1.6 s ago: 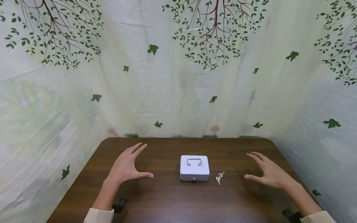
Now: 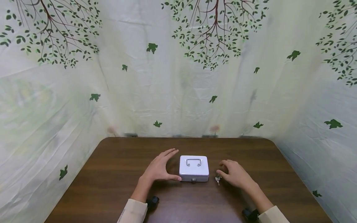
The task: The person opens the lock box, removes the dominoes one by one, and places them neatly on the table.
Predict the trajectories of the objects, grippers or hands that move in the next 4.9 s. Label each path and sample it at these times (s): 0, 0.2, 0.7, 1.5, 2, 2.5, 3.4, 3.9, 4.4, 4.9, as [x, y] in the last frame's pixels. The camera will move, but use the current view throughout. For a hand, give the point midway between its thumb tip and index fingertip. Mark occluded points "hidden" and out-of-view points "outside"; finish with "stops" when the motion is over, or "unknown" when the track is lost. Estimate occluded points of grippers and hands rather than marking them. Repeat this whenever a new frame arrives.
bunch of small silver keys: [218, 179] [218, 179] [220, 174] [221, 174] [220, 173] [218, 172] [214, 172] [218, 175] [217, 171] [209, 165]
right hand: [213, 169] [212, 171] [214, 175] [217, 178] [216, 177] [214, 176] [210, 173] [211, 172] [211, 168] [205, 169]

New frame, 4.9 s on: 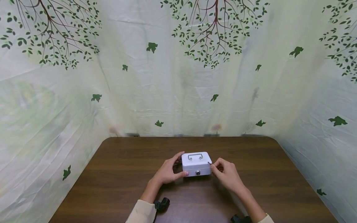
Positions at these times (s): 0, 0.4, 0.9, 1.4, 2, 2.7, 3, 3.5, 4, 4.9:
bunch of small silver keys: [210, 164] [203, 171] [200, 174] [199, 174] stops
right hand: [207, 168] [200, 175] [197, 178] [196, 178] [193, 178] stops

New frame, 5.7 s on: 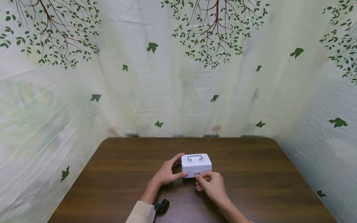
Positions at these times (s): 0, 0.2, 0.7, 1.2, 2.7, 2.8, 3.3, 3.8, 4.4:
right hand: [191, 177] [191, 177] [190, 177] [189, 176] [194, 178] [196, 178] [203, 173] [201, 167] [200, 167]

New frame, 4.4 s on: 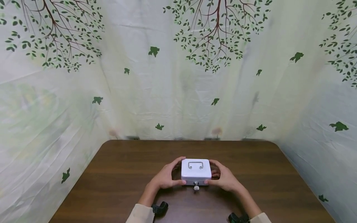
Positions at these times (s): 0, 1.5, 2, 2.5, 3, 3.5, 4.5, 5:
left hand: [181, 169] [178, 169] [177, 169] [177, 167] [178, 165] [178, 164] [178, 161] [178, 159]
right hand: [201, 170] [202, 171] [203, 170] [203, 169] [203, 167] [203, 165] [203, 162] [203, 159]

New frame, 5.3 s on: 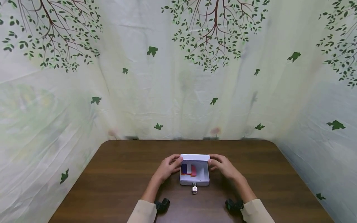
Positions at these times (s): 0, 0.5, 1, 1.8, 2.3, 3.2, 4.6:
left hand: [178, 158] [177, 156] [177, 155] [176, 154] [176, 159] [179, 168] [179, 170]
right hand: [202, 158] [202, 157] [202, 156] [201, 153] [202, 153] [203, 159] [190, 170]

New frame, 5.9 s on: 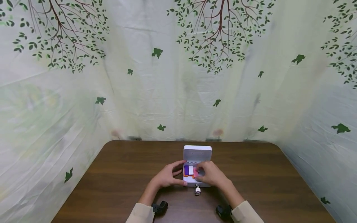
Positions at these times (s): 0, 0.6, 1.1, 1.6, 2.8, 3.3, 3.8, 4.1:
pink domino: [196, 172] [197, 172] [200, 171] [203, 169] [214, 169] [215, 170] [216, 172] [217, 173]
right hand: [191, 175] [191, 174] [194, 173] [198, 171] [208, 170] [210, 171] stops

